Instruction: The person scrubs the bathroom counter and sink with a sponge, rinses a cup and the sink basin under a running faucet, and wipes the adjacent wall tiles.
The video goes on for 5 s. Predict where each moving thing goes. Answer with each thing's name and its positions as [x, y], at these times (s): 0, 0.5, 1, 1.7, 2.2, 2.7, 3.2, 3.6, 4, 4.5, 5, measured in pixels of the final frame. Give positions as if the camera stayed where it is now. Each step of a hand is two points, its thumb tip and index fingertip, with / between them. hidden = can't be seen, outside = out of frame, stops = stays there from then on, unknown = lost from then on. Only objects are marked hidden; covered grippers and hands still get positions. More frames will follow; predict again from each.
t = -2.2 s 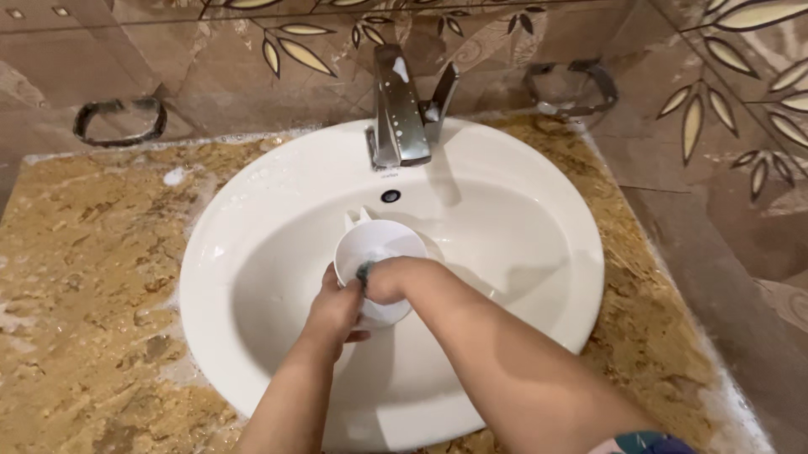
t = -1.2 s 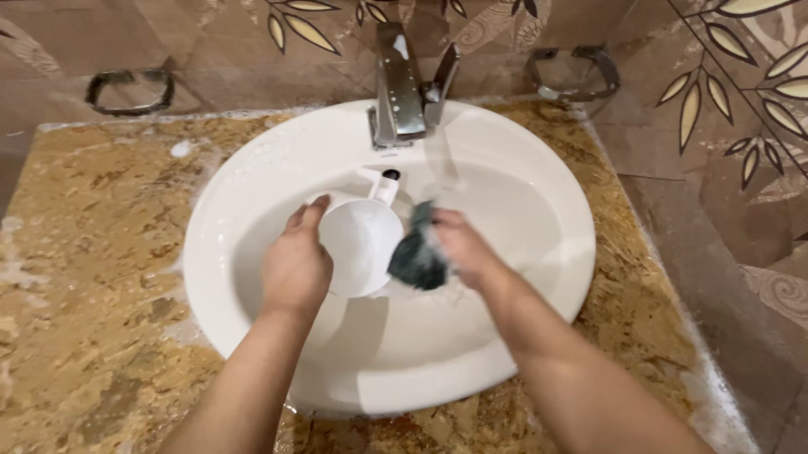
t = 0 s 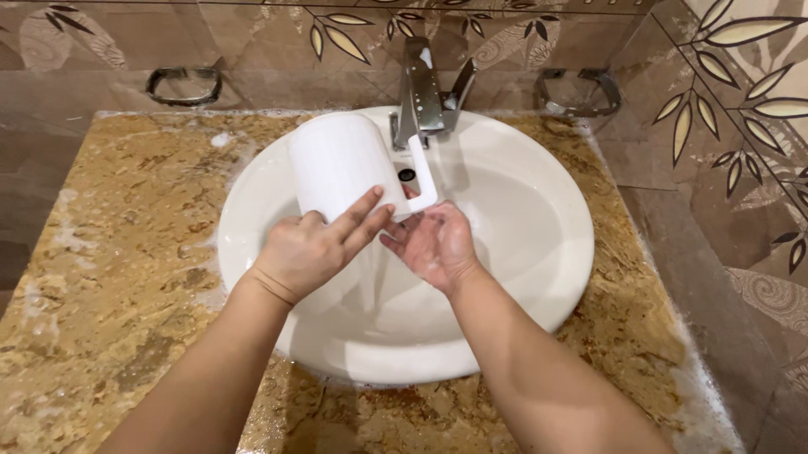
white plastic mug: [343, 166] [275, 204] [159, 216] [136, 223] [133, 223] [120, 220] stops
dark green scouring pad: [429, 254] [437, 240] [437, 240] [437, 240] [437, 240] [437, 240] [438, 226] [369, 232] [398, 224] [310, 227] [423, 179]
left hand: [339, 229]/[389, 203] [255, 247]/[310, 199] [112, 241]/[61, 201] [75, 269]/[59, 226] [104, 233]/[107, 227] [273, 246]/[247, 197] [300, 261]/[271, 214] [305, 259]/[276, 207] [303, 256]/[274, 206] [300, 241]/[275, 195] [306, 236]/[285, 186]
right hand: [430, 205]/[399, 194] [353, 183]/[344, 194] [229, 244]/[226, 193] [268, 242]/[275, 220] [190, 290]/[188, 211] [274, 249]/[266, 225] [418, 237]/[449, 222] [340, 261]/[359, 237] [397, 253]/[404, 224] [329, 250]/[298, 234] [417, 218]/[412, 182]

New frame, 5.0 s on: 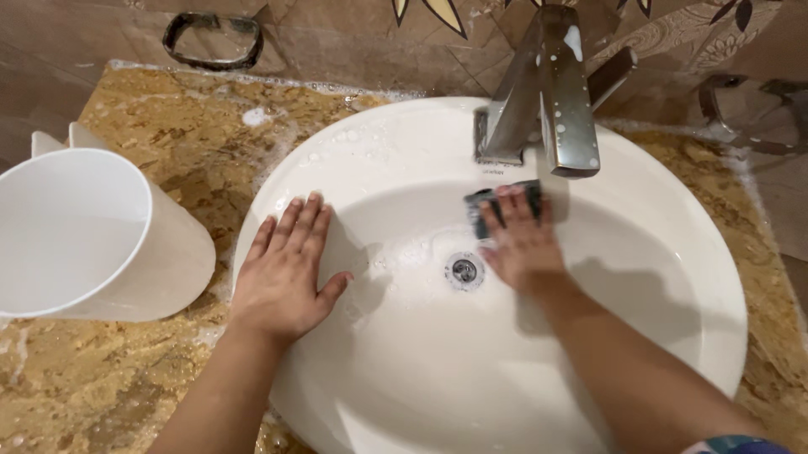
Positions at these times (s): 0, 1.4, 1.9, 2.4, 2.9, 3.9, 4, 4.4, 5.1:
dark green scouring pad: [502, 207] [528, 241] [421, 292] [472, 283] [376, 296] [372, 397] [379, 413] [582, 395] [312, 414]
left hand: [342, 273]/[324, 201] [342, 253]/[323, 188] [336, 290]/[307, 229] [338, 294]/[315, 228] [339, 294]/[317, 230] [343, 314]/[323, 260] [344, 320]/[325, 265] [351, 348]/[335, 286] [182, 311]/[138, 213]
right hand: [483, 250]/[483, 203] [501, 277]/[487, 241] [406, 318]/[410, 276] [454, 308]/[455, 272] [335, 291]/[357, 258] [345, 387]/[346, 352] [367, 407]/[364, 369] [530, 402]/[549, 393] [333, 359]/[334, 324]

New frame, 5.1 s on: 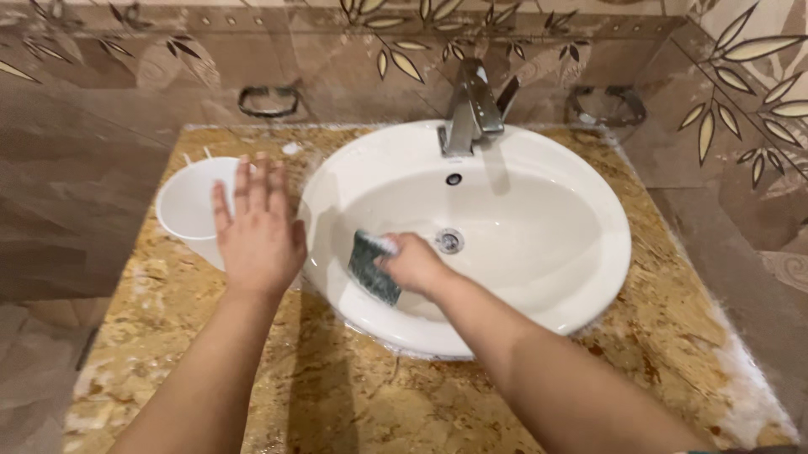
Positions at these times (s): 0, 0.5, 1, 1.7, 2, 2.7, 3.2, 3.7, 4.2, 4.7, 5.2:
white plastic mug: [202, 208] [235, 182] [409, 172] [458, 211] [455, 219] [479, 218] stops
dark green scouring pad: [375, 266] [392, 201] [488, 157] [481, 92] [482, 81] [464, 130] [476, 179] [471, 170] [476, 178] [466, 186] [468, 183]
chrome faucet lever: [506, 97] [506, 97] [506, 97] [506, 97] [506, 97] [506, 97] [506, 97] [514, 86] [525, 103] stops
left hand: [294, 227]/[277, 167] [253, 226]/[259, 211] [402, 214]/[412, 218] [448, 244]/[452, 250] [447, 244]/[447, 231] [465, 159]/[452, 131] [480, 166]/[459, 160] [472, 168]/[467, 169] [469, 165]/[463, 158] [456, 161]/[444, 144] [451, 152]/[465, 158]
right hand: [375, 264]/[371, 249] [391, 196]/[388, 183] [496, 151]/[498, 137] [472, 128]/[462, 101] [470, 112]/[470, 80] [462, 112]/[465, 132] [473, 177]/[460, 181] [513, 133]/[506, 102] [520, 147]/[519, 111] [461, 172]/[463, 165] [464, 143]/[456, 157]

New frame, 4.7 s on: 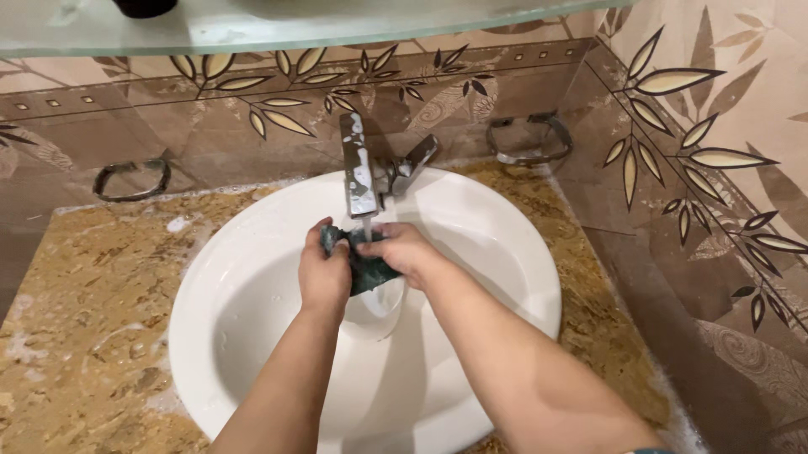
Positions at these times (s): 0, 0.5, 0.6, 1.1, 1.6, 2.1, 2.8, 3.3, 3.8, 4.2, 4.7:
dark green scouring pad: [364, 262] [364, 260] [345, 246] [385, 245] [370, 261] [367, 245] [369, 276] [378, 257] [364, 263] [362, 244] [369, 244]
left hand: [342, 241]/[330, 218] [338, 228]/[364, 226] [339, 230]/[364, 223] [319, 228]/[350, 212] [360, 238]/[356, 228] [358, 235]/[357, 218] [352, 228]/[366, 244] [371, 243]/[365, 228] [351, 242]/[350, 243] [304, 227]/[346, 228] [317, 231]/[357, 216]
right hand: [357, 246]/[365, 232] [350, 218]/[347, 231] [345, 228]/[340, 227] [318, 251]/[323, 218] [364, 234]/[373, 224] [364, 220]/[375, 197] [355, 223]/[354, 228] [386, 221]/[391, 217] [355, 231]/[360, 235] [353, 234]/[349, 232] [336, 240]/[355, 210]

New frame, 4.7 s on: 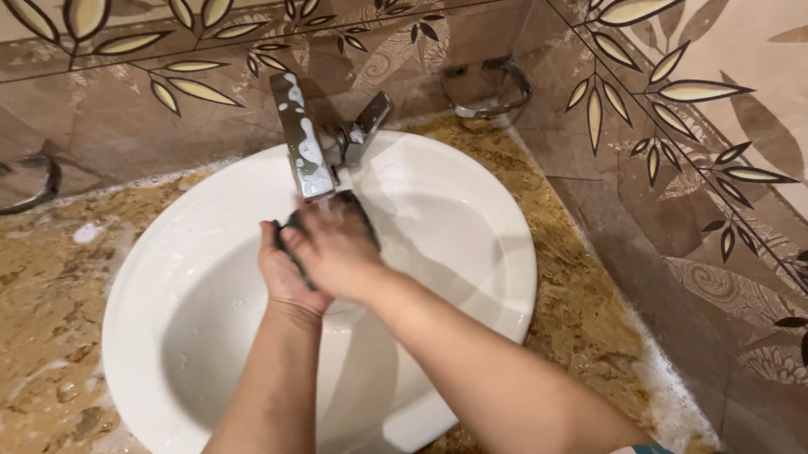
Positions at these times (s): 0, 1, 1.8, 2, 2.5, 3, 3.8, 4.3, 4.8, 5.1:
dark green scouring pad: [331, 230] [299, 234] [337, 259] [322, 245] [328, 246] [324, 247] [316, 230] [325, 246] [325, 261] [330, 256]
left hand: [267, 222]/[312, 199] [353, 218]/[343, 192] [316, 202]/[288, 181] [310, 205]/[293, 200] [314, 230]/[317, 221] [313, 231]/[316, 231] [312, 227]/[309, 218] [297, 227]/[294, 214] [287, 232]/[282, 219] [316, 232]/[315, 224]
right hand: [292, 231]/[308, 192] [352, 204]/[323, 204] [339, 215]/[310, 215] [334, 214]/[316, 212] [341, 205]/[328, 208] [322, 227]/[339, 202] [299, 238]/[303, 209] [320, 237]/[332, 207] [312, 205]/[311, 225] [335, 194]/[325, 207]

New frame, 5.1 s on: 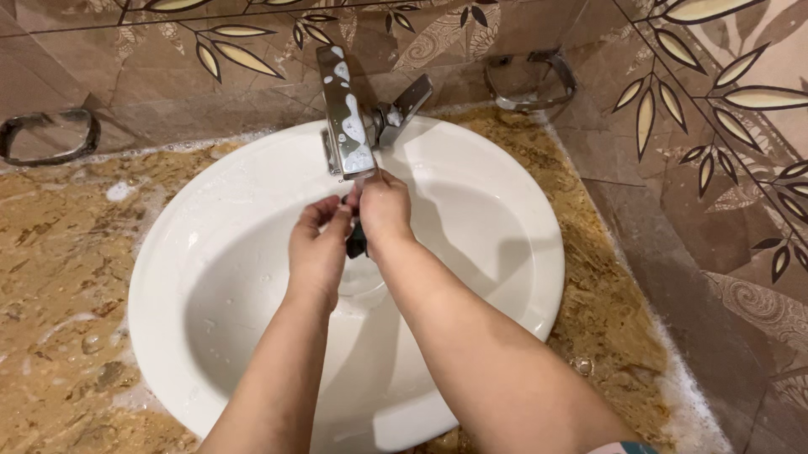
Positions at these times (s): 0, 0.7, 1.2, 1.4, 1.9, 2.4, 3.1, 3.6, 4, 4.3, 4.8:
white plastic mug: [359, 275] [359, 275] [359, 275] [359, 275] [359, 275] [366, 313] [359, 257] [366, 275] [339, 314] [377, 290] [371, 289]
dark green scouring pad: [356, 235] [364, 200] [364, 182] [363, 182] [285, 221] [240, 249] [211, 279] [223, 266] [220, 263] [245, 252] [260, 251]
left hand: [346, 208]/[343, 201] [317, 219]/[316, 209] [309, 211]/[303, 201] [316, 203]/[316, 201] [285, 217]/[276, 208] [243, 246]/[230, 236] [212, 277]/[200, 265] [226, 262]/[210, 252] [222, 260]/[208, 250] [250, 252]/[235, 240] [264, 252]/[245, 238]
right hand: [366, 173]/[355, 184] [335, 197]/[355, 187] [342, 186]/[348, 187] [340, 184]/[348, 183] [335, 205]/[340, 199] [350, 274]/[350, 254] [418, 200]/[404, 200] [394, 190]/[392, 193] [339, 255]/[332, 239] [379, 276]/[361, 266] [371, 284]/[363, 279]

